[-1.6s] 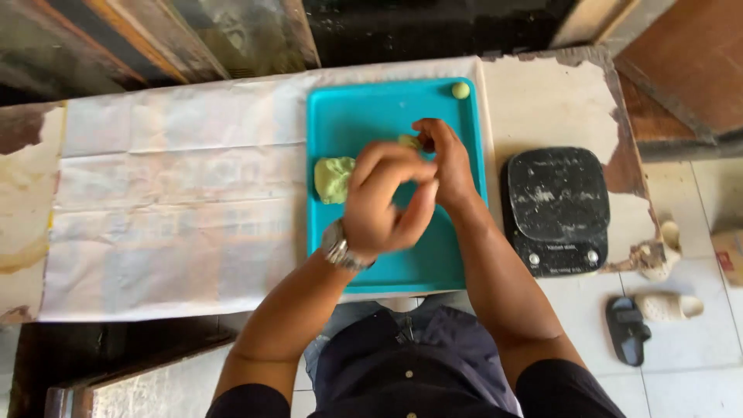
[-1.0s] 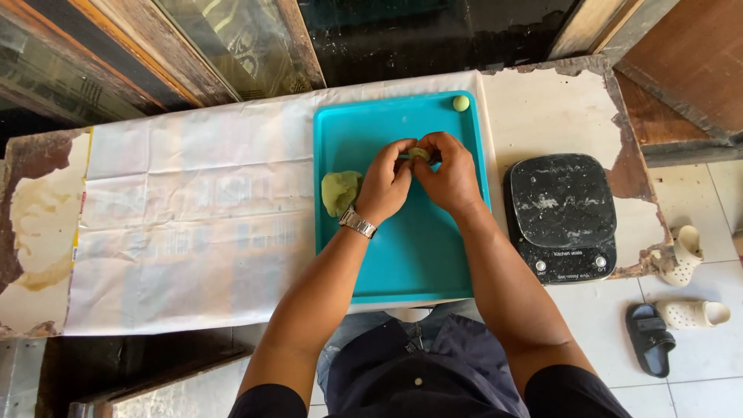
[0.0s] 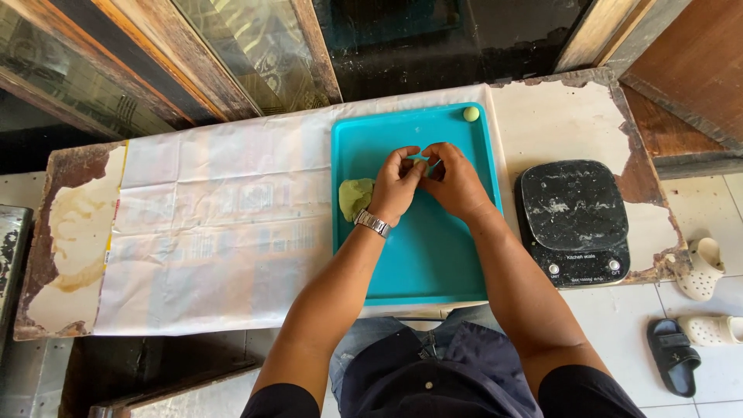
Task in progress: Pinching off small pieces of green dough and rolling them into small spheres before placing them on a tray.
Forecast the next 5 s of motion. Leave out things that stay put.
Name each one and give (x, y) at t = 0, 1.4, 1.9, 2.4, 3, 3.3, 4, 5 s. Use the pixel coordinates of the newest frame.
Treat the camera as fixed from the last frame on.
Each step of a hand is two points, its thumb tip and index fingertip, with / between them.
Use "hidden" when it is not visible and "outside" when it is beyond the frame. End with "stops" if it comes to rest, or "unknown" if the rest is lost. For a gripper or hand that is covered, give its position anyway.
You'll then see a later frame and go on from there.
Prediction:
left hand: (423, 162)/(422, 153) (417, 157)/(419, 153) (421, 159)/(419, 152) (412, 153)/(421, 152) (414, 156)/(419, 147) (416, 155)/(418, 151) (416, 158)/(418, 151) (408, 153)/(423, 153)

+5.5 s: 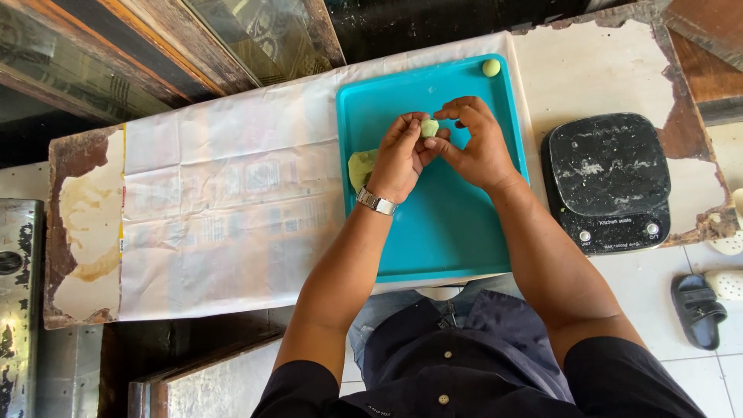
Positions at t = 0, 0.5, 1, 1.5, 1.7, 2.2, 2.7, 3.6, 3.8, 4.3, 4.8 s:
small piece of green dough: (428, 128) (428, 119) (434, 119) (435, 118) (431, 120) (439, 118) (436, 127) (441, 125) (433, 125) (446, 124) (442, 122)
left hand: (415, 121)/(428, 115) (417, 120)/(425, 111) (429, 124)/(431, 108) (426, 124)/(425, 110) (427, 123)/(426, 112) (432, 124)/(433, 118) (428, 122)/(434, 107) (427, 123)/(435, 114) (422, 122)/(428, 113) (435, 128)/(435, 118) (438, 131)/(434, 103)
right hand: (423, 144)/(439, 108) (428, 139)/(447, 98) (444, 122)/(439, 111) (436, 127)/(438, 117) (442, 127)/(446, 106) (433, 131)/(443, 105) (432, 139)/(442, 120) (437, 134)/(439, 118) (426, 150)/(448, 98) (455, 116)/(454, 108) (451, 128)/(444, 105)

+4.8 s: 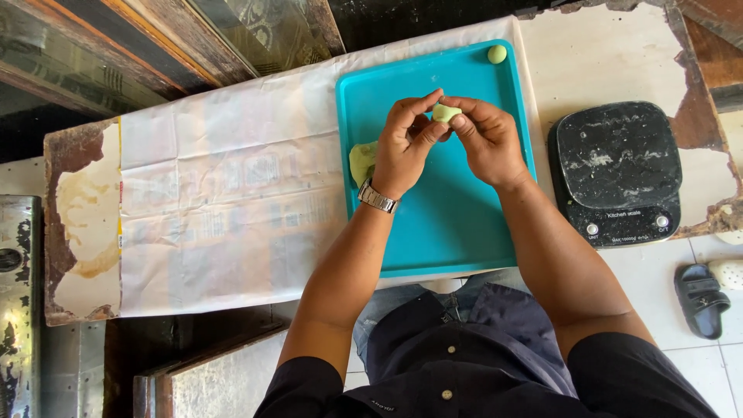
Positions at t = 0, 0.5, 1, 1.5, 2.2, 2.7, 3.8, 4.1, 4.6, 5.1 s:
left hand: (442, 122)/(437, 93) (435, 115)/(436, 101) (422, 109)/(424, 98) (432, 113)/(432, 103) (422, 113)/(423, 101) (434, 117)/(428, 92) (430, 118)/(427, 93) (430, 118)/(430, 94) (428, 113)/(431, 95) (430, 117)/(437, 98)
right hand: (455, 119)/(448, 94) (444, 121)/(449, 99) (440, 122)/(449, 92) (425, 139)/(439, 99) (427, 132)/(435, 97) (424, 134)/(431, 103) (425, 135)/(429, 99) (428, 129)/(428, 98) (428, 129)/(435, 101) (439, 123)/(439, 97)

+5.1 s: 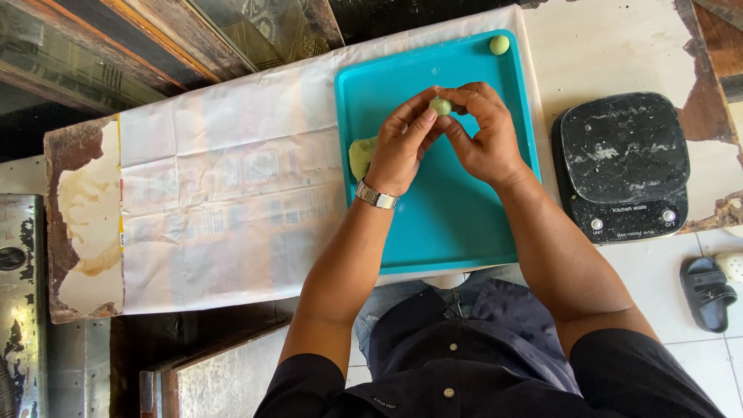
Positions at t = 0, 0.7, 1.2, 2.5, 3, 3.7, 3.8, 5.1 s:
small piece of green dough: (440, 107) (441, 110) (443, 120) (450, 125) (451, 121) (449, 123) (446, 122) (442, 113)
left hand: (431, 112)/(438, 92) (427, 105)/(436, 112) (438, 115)/(448, 130) (452, 119)/(453, 137) (445, 117)/(455, 127) (447, 119)/(452, 131) (443, 116)/(449, 127) (439, 114)/(452, 109)
right hand: (440, 117)/(439, 91) (434, 118)/(444, 89) (429, 130)/(435, 97) (440, 126)/(444, 116) (435, 130)/(436, 108) (433, 133)/(443, 111) (430, 134)/(440, 105) (440, 123)/(436, 98)

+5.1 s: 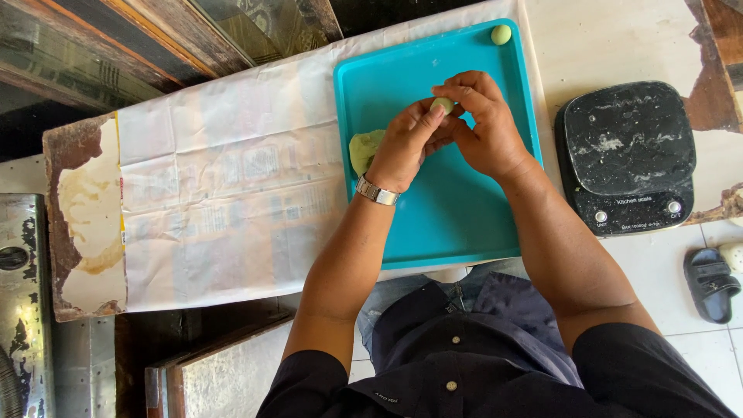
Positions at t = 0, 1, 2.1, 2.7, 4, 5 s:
left hand: (439, 107)/(452, 102) (439, 108)/(456, 113) (435, 107)/(452, 113) (432, 104)/(450, 99) (434, 102)/(443, 114) (433, 104)/(448, 107)
right hand: (441, 116)/(437, 91) (435, 121)/(434, 95) (427, 128)/(429, 96) (434, 119)/(438, 84) stops

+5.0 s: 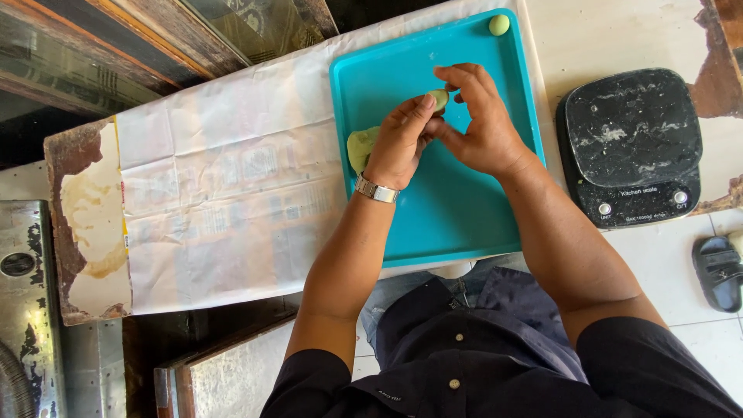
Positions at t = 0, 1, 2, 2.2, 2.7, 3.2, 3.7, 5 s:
small piece of green dough: (438, 100) (439, 106) (457, 111) (457, 112) (451, 115) stops
left hand: (430, 99)/(445, 102) (437, 102)/(448, 114) (440, 107)/(468, 113) (440, 112)/(469, 112) (431, 103)/(457, 106) (427, 99)/(459, 109) (442, 107)/(431, 80) (443, 112)/(421, 73)
right hand: (432, 116)/(437, 80) (432, 120)/(431, 90) (441, 133)/(441, 100) (443, 136)/(440, 101) (440, 134)/(437, 102) (429, 131)/(445, 101) (431, 121)/(441, 93) (432, 125)/(437, 100)

